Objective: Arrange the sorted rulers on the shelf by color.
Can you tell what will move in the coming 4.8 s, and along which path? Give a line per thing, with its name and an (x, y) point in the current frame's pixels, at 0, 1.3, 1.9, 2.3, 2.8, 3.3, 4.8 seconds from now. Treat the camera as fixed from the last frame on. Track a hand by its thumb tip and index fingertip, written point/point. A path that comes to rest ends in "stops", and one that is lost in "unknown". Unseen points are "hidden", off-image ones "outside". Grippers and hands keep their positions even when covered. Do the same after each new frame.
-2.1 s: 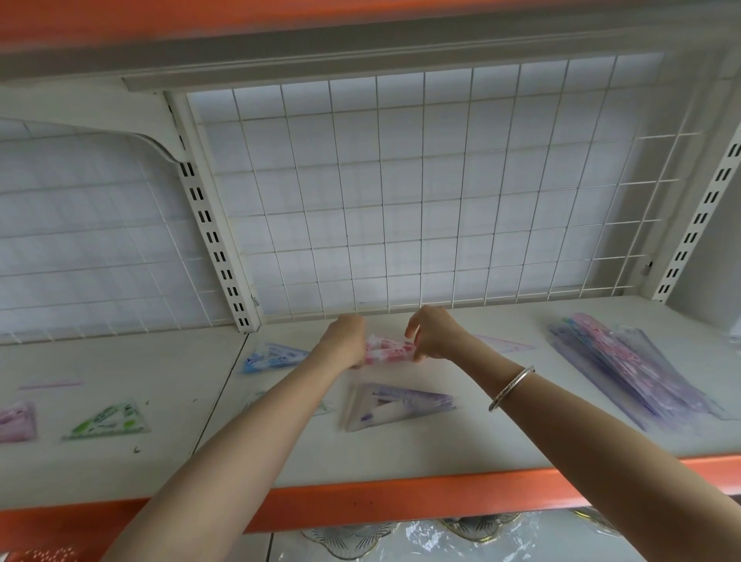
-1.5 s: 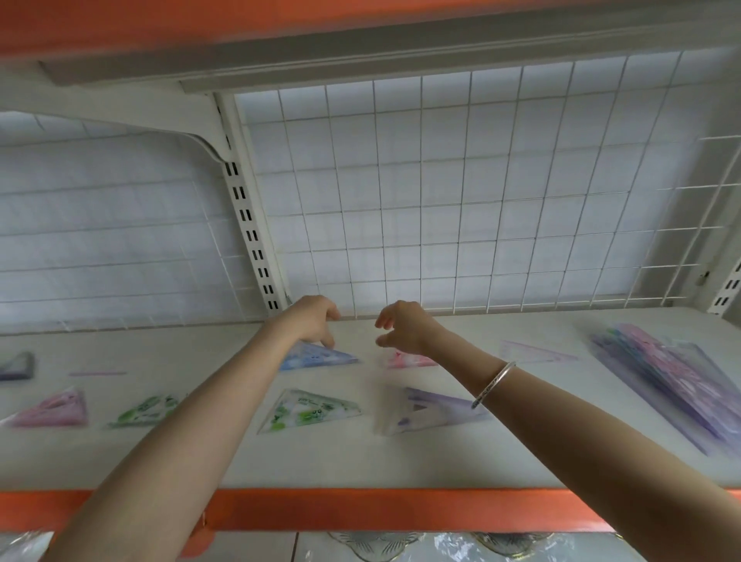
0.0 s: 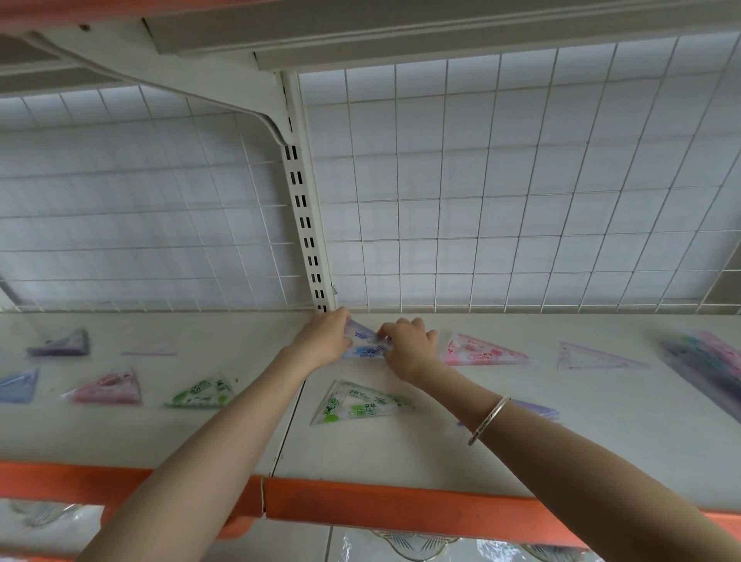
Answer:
left hand: (348, 337)/(345, 325) (343, 324)/(331, 295) (331, 351)/(335, 345) (341, 360)/(340, 348) (340, 359)/(339, 344) (338, 421)/(351, 373) (336, 376)/(342, 369)
right hand: (395, 343)/(378, 331) (410, 341)/(393, 326) (394, 350)/(395, 340) (387, 360)/(392, 339) (389, 357)/(391, 334) (376, 406)/(386, 380) (392, 395)/(378, 387)

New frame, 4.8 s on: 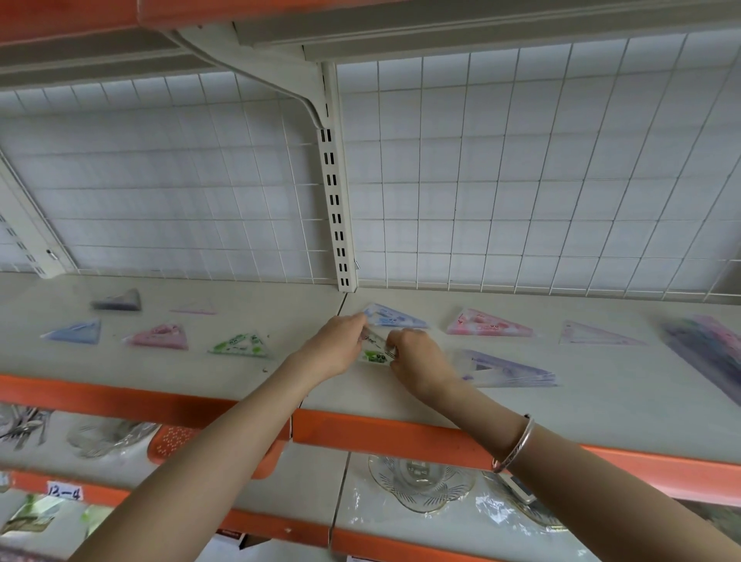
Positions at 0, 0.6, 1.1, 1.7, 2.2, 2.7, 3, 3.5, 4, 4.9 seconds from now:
stack of green patterned triangle rulers: (375, 346) (383, 338) (374, 348) (374, 356) (375, 359) (378, 361) (451, 358) stops
stack of purple triangle rulers: (498, 371) (498, 371) (498, 371) (498, 371) (498, 371) (498, 371) (498, 371) (498, 371) (573, 377) (602, 344)
left hand: (355, 334)/(362, 330) (367, 357)/(372, 306) (342, 358)/(371, 319) (343, 368)/(364, 324) (345, 374)/(364, 323) (346, 372)/(367, 319) (362, 357)/(377, 301) (476, 390)/(483, 329) (489, 403)/(481, 355) (508, 365)/(512, 332)
right hand: (405, 354)/(393, 347) (416, 342)/(412, 340) (412, 353)/(401, 346) (402, 369)/(399, 352) (405, 369)/(403, 357) (406, 369)/(405, 356) (432, 337)/(429, 319) (510, 378)/(499, 353) (513, 380)/(524, 376) (527, 368)/(513, 364)

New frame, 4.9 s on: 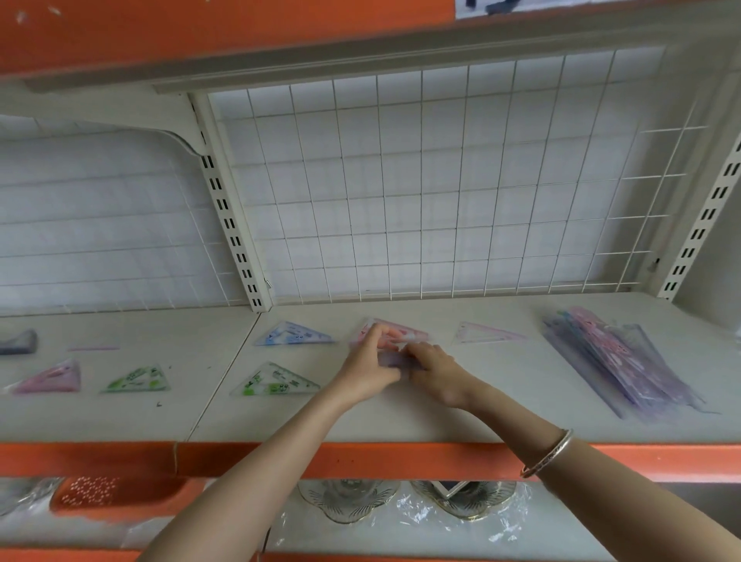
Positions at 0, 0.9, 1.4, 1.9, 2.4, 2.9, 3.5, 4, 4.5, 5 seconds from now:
stack of purple triangle rulers: (396, 359) (399, 353) (397, 349) (401, 352) (400, 356) (395, 366) (391, 372) (390, 374) (390, 375) (412, 384)
left hand: (397, 372)/(400, 340) (383, 351)/(396, 346) (397, 349)/(400, 327) (377, 363)/(399, 323) (375, 373)/(389, 327) (377, 392)/(374, 338) (365, 397)/(366, 350) (363, 401)/(363, 350) (365, 395)/(365, 335) (413, 312)/(415, 295)
right hand: (409, 374)/(404, 370) (420, 361)/(415, 352) (422, 360)/(415, 349) (423, 362)/(420, 358) (427, 364)/(426, 359) (429, 377)/(422, 363) (418, 388)/(417, 365) (423, 386)/(415, 367) (418, 384)/(416, 358) (472, 322)/(472, 313)

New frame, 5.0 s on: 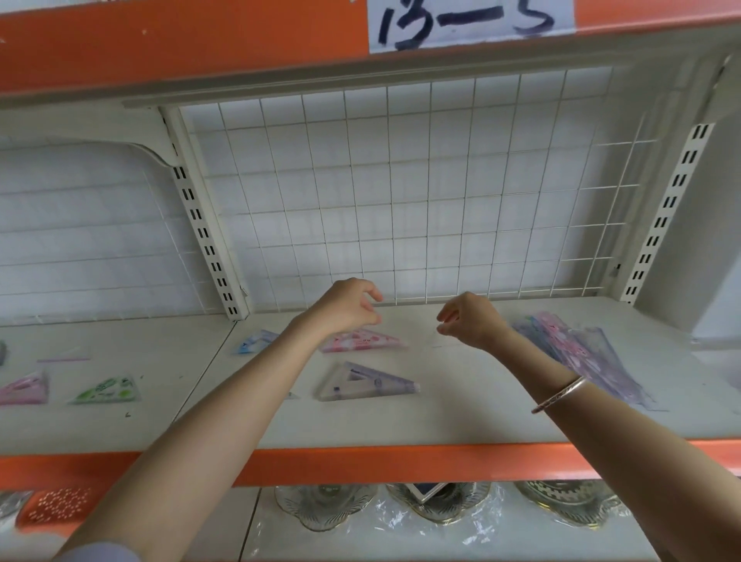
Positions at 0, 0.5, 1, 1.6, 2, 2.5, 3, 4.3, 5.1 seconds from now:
clear pale pink triangle ruler: (440, 341) (440, 341) (455, 334) stops
pile of purple and blue straight rulers: (582, 356) (582, 356) (582, 356) (582, 356) (582, 356) (582, 356) (574, 366) (569, 368) (576, 372)
left hand: (380, 319)/(383, 302) (444, 347)/(440, 308) (444, 346)/(438, 325) (454, 338)/(447, 319) (454, 335)/(447, 313) (506, 326)/(506, 304) (537, 352)/(543, 325) (534, 337)/(524, 356) (612, 370)/(582, 364)
right hand: (440, 327)/(440, 319) (461, 346)/(464, 318) (462, 343)/(457, 332) (476, 330)/(463, 329) (478, 328)/(463, 321) (544, 319)/(549, 304) (593, 342)/(602, 331) (594, 348)/(601, 345) (603, 356)/(610, 361)

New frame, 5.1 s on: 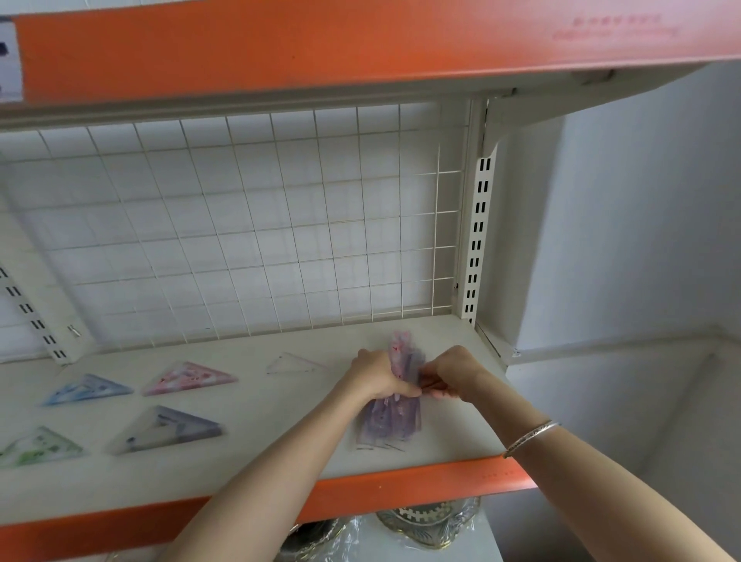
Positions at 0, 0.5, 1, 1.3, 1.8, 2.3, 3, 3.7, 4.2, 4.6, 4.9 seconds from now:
pile of purple and blue straight rulers: (394, 396) (392, 402) (397, 424) stops
pink patterned straight ruler: hidden (407, 379) (402, 399) (399, 391) (393, 378) (398, 353) (403, 326) (417, 309) (397, 310) (392, 316) (388, 326)
pink patterned straight ruler: hidden hidden hidden hidden (391, 397) (391, 397) (385, 394) (374, 339) (374, 326) (387, 338) (380, 328)
left hand: (421, 393)/(397, 389) (400, 420)/(407, 383) (393, 418)/(392, 393) (394, 406)/(388, 386) (380, 380)/(380, 380) (371, 357)/(367, 341) (383, 401)/(381, 384) (366, 348)/(369, 343) (368, 331)/(370, 326) (365, 338)/(361, 327) (362, 329)/(366, 318)
right hand: (420, 378)/(423, 383) (424, 369)/(406, 354) (420, 402)/(411, 389) (421, 393)/(416, 383) (415, 370)/(412, 368) (419, 355)/(416, 350) (414, 346)/(416, 338) (426, 329)/(428, 323) (412, 331)/(414, 325) (416, 323)/(412, 321) (407, 333)/(401, 327)

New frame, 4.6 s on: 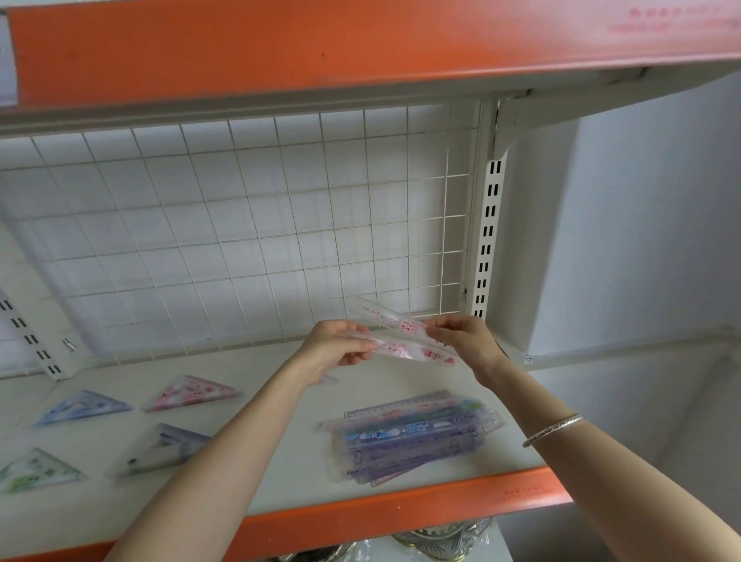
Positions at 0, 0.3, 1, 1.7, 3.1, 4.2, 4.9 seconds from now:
pink patterned straight ruler: (403, 324) (398, 334) (401, 339) (393, 329) (407, 345) (396, 350) (396, 350)
pink patterned straight ruler: (399, 349) (391, 338) (397, 341) (390, 330) (407, 347) (396, 352) (396, 352)
left hand: (375, 348)/(371, 336) (371, 338)/(375, 327) (362, 327)/(362, 321) (372, 324)/(371, 322) (386, 363)/(386, 346) (393, 396)/(389, 381) (387, 424)/(384, 405)
right hand: (427, 331)/(424, 330) (418, 342)/(412, 335) (422, 345)/(414, 339) (408, 340)/(409, 339) (430, 352)/(423, 340) (401, 376)/(397, 366) (405, 414)/(404, 408)

